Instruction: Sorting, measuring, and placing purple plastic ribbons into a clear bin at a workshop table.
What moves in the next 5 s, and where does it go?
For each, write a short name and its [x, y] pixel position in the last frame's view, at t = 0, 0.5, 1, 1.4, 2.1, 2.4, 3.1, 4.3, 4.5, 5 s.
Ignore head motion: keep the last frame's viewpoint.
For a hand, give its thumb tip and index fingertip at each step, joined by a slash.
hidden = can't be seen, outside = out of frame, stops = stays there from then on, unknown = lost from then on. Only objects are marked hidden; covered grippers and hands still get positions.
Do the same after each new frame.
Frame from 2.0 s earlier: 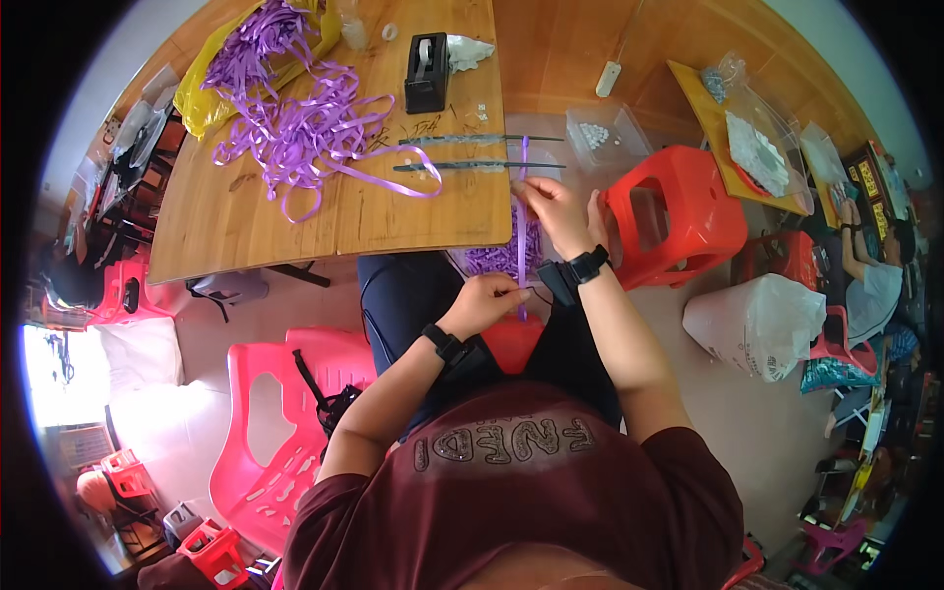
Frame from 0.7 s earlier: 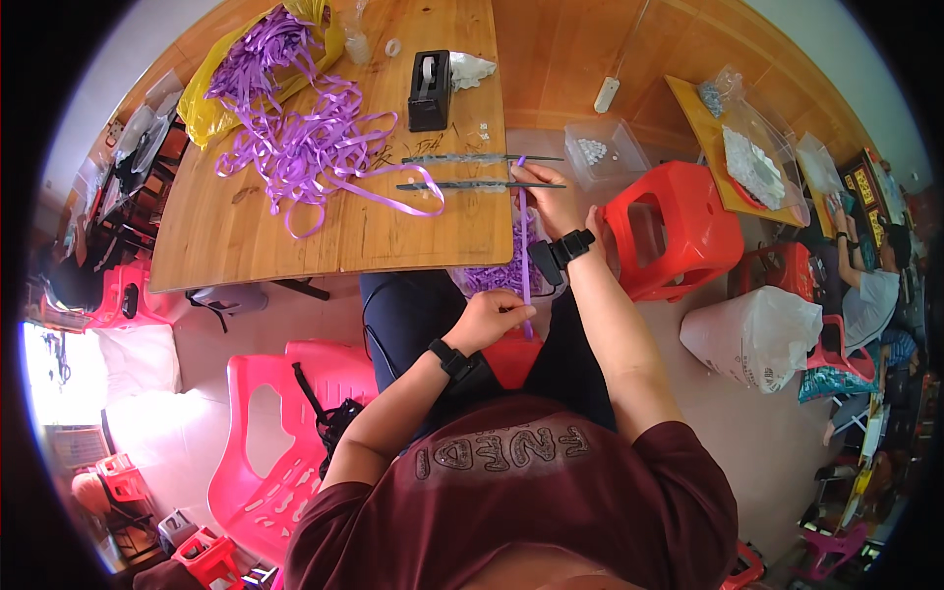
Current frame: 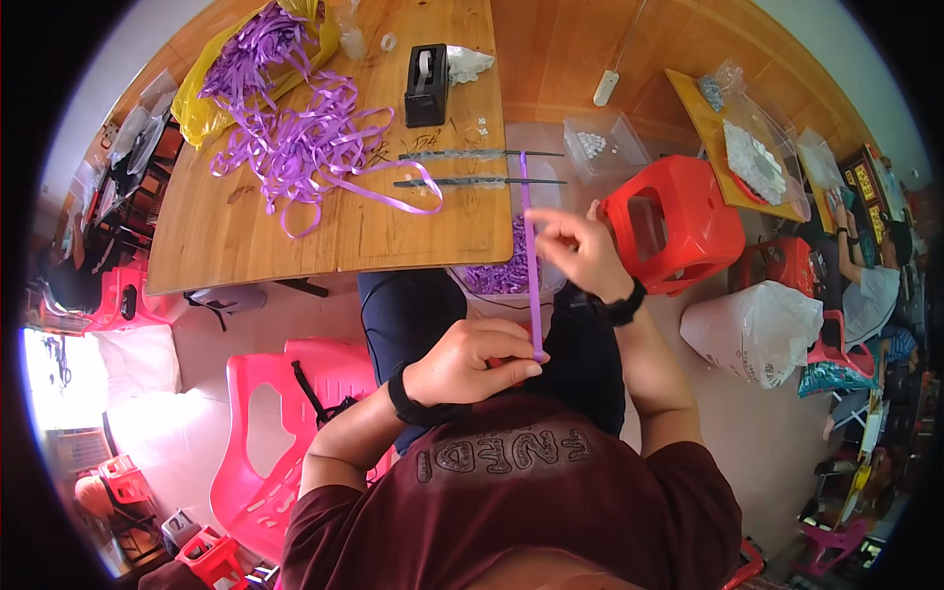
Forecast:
purple ribbon: [533, 265] [532, 127] [528, 161] [521, 177] [529, 211] [531, 213] [527, 151] [524, 172] stops
left hand: [535, 371]/[539, 359] [491, 150]/[489, 102] [525, 139]/[522, 145] [520, 153]/[515, 157] [524, 153]/[518, 154] [521, 153]/[517, 158] [502, 113]/[498, 116] [519, 152]/[517, 150] [518, 146]/[515, 148] [525, 173]/[517, 194]
right hand: [538, 243]/[529, 225] [534, 100]/[530, 93] [521, 139]/[530, 150] [523, 194]/[520, 203] [528, 283]/[517, 278] [534, 285]/[518, 274] [520, 126]/[516, 122] [526, 191]/[515, 191] [526, 192]/[516, 199] [533, 192]/[528, 209]

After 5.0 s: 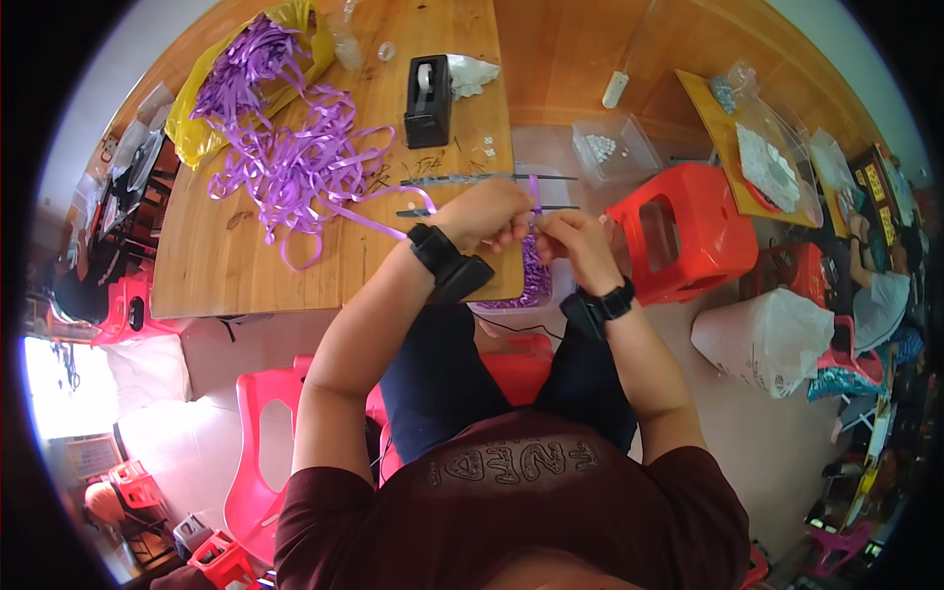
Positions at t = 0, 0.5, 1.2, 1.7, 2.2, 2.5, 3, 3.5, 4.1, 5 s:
small piece of clear tape: hidden hidden [423, 118] [515, 160] [541, 194] [541, 192] hidden hidden hidden hidden
left hand: [534, 199]/[527, 221] [537, 212]/[538, 227] [547, 205]/[545, 226] [545, 215]/[538, 233] [539, 210]/[532, 228] [537, 212]/[531, 227] stops
right hand: [543, 219]/[538, 236] [431, 90]/[441, 94] [429, 119]/[435, 126] [516, 153]/[527, 160] [542, 186]/[558, 188] [553, 188]/[584, 183] [555, 191]/[535, 194] [564, 195]/[555, 202] [532, 195]/[514, 197] [552, 182]/[555, 196]

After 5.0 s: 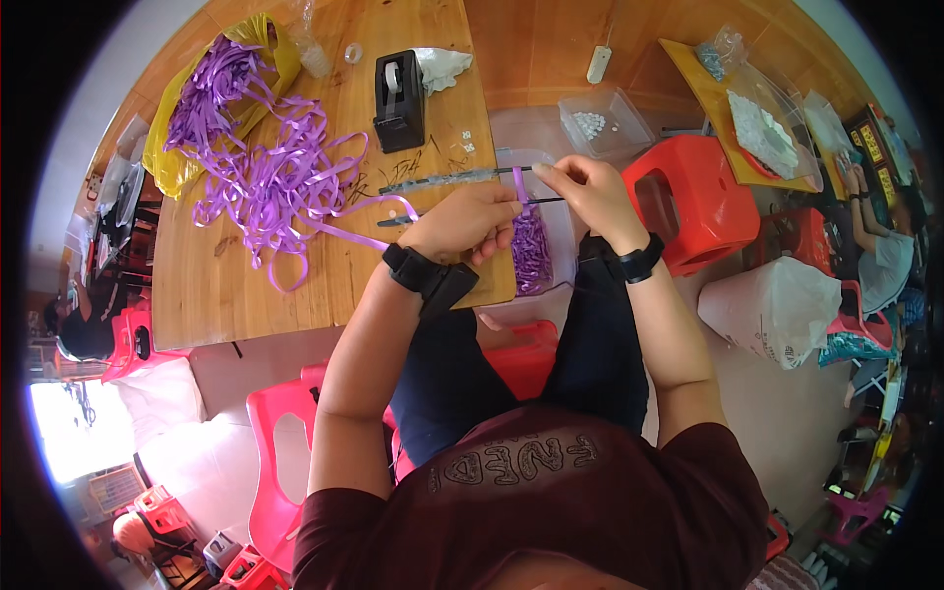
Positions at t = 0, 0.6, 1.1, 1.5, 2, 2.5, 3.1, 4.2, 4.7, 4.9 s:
purple ribbon: [521, 187] [519, 188] [516, 193] [554, 187] hidden hidden hidden hidden hidden hidden
purple ribbon: [364, 240] [364, 240] [364, 240] [385, 202] [395, 217] [443, 334] [451, 274] [493, 261] [504, 279] [509, 268]
left hand: [517, 209]/[519, 224] [518, 210]/[520, 223] [517, 207]/[514, 223] [424, 227]/[434, 207] [413, 264]/[407, 258] [506, 395]/[503, 386] [354, 254]/[354, 245] [447, 275]/[441, 264] [484, 271]/[497, 283] [488, 265]/[502, 281]
right hand: [536, 174]/[541, 187] [533, 179]/[528, 186] [531, 171]/[509, 185] [557, 171]/[546, 176] [574, 210]/[577, 199] [505, 285]/[496, 305] [525, 319]/[510, 319] [557, 298]/[544, 302] [508, 297]/[513, 265] [533, 278]/[532, 263]

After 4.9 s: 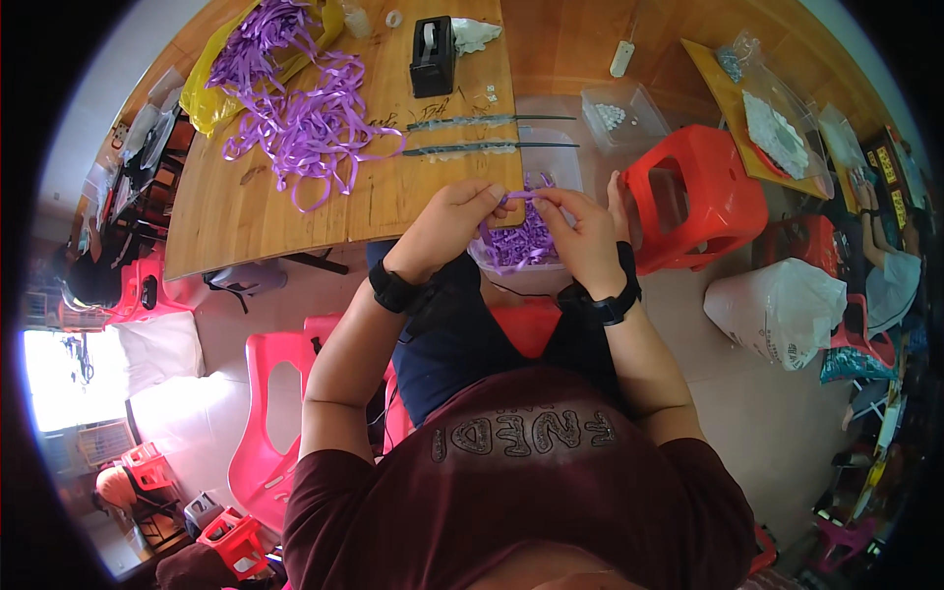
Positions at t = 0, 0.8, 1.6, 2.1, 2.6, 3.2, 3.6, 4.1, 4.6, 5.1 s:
purple ribbon: [519, 195] [587, 210] [558, 129] [528, 190] [527, 200] [536, 196] [537, 207] stops
left hand: [500, 187]/[512, 208] [566, 232]/[572, 206] [528, 132]/[544, 109] [523, 138]/[529, 120] [528, 252]/[519, 249] [538, 292]/[532, 288] [530, 272]/[533, 262] [538, 271]/[531, 272] stops
right hand: [541, 208]/[541, 197] [596, 178]/[589, 170] [547, 123]/[536, 113] [519, 227]/[518, 237] [530, 266]/[527, 275] [538, 223]/[539, 237] [536, 284]/[536, 297] [541, 281]/[541, 291] [533, 183]/[531, 190] [542, 188]/[533, 193]

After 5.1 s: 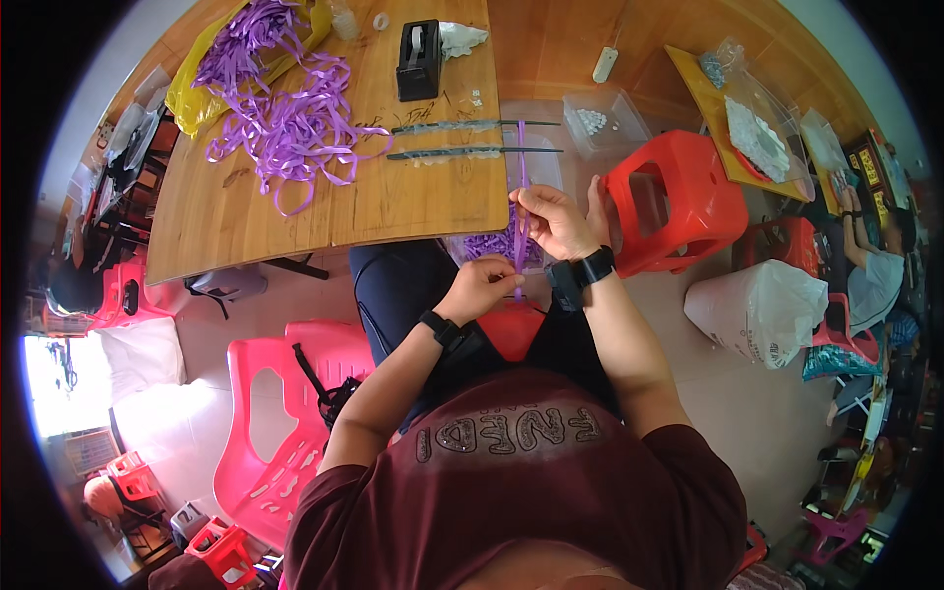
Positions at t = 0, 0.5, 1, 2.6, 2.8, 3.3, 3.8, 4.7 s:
purple ribbon: [521, 211] [522, 212] [522, 221] [532, 94] [513, 96] [519, 151] [521, 159] [525, 187]
left hand: [520, 282]/[513, 282] [524, 299]/[518, 298] [527, 317]/[520, 315] [506, 120]/[493, 66] [482, 83]/[480, 61] [516, 123]/[514, 126] stops
right hand: [526, 193]/[517, 198] [528, 216]/[518, 221] [518, 205]/[519, 204] [526, 81]/[521, 75] [508, 93]/[514, 90] [517, 151]/[526, 163] [510, 186]/[513, 193] [531, 250]/[515, 247]

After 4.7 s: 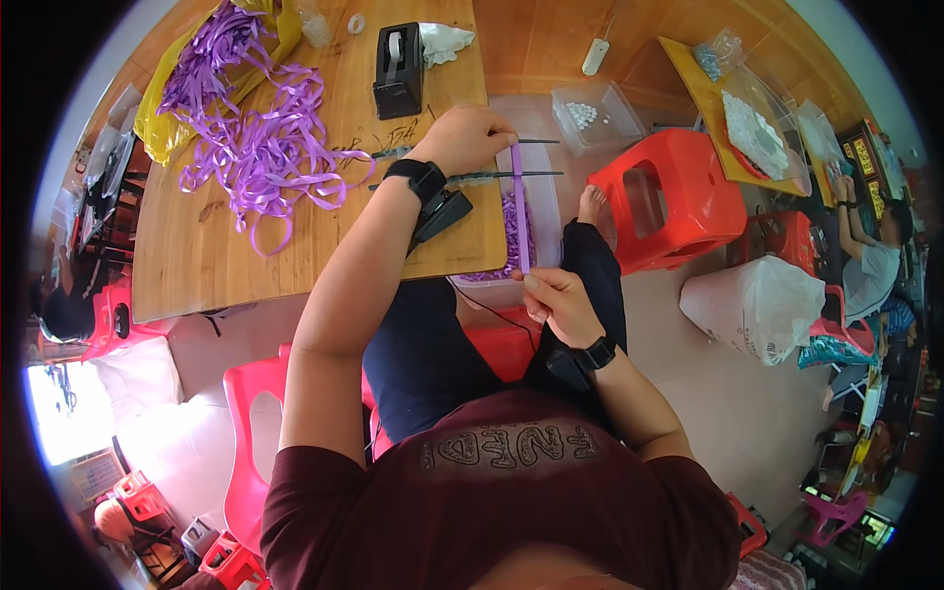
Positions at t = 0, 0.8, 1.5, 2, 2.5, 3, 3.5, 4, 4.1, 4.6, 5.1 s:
purple ribbon: [521, 211] [512, 136] [516, 163] [514, 159] [513, 160] [523, 161] [520, 157] [518, 154] [517, 154] [520, 165] [518, 163]
small piece of clear tape: hidden hidden hidden hidden hidden hidden [386, 70] [453, 112] [494, 129] [519, 161] [518, 157]
left hand: [512, 139]/[508, 140] [491, 99]/[484, 98] [511, 140]/[504, 139] [505, 130]/[499, 128] [519, 167]/[505, 190] [523, 181]/[521, 201] [524, 179]/[526, 196] [527, 177]/[520, 196] [525, 179]/[516, 198] [521, 178]/[510, 195] [516, 178]/[507, 196]
right hand: [529, 281]/[512, 276] [512, 115]/[505, 100] [526, 157]/[510, 145] [513, 184]/[508, 193] [525, 169]/[520, 187] [399, 62]/[406, 66] [394, 78]/[404, 87] [455, 108]/[469, 116] [491, 123]/[506, 129] [522, 159]/[543, 154] [531, 157]/[563, 145]

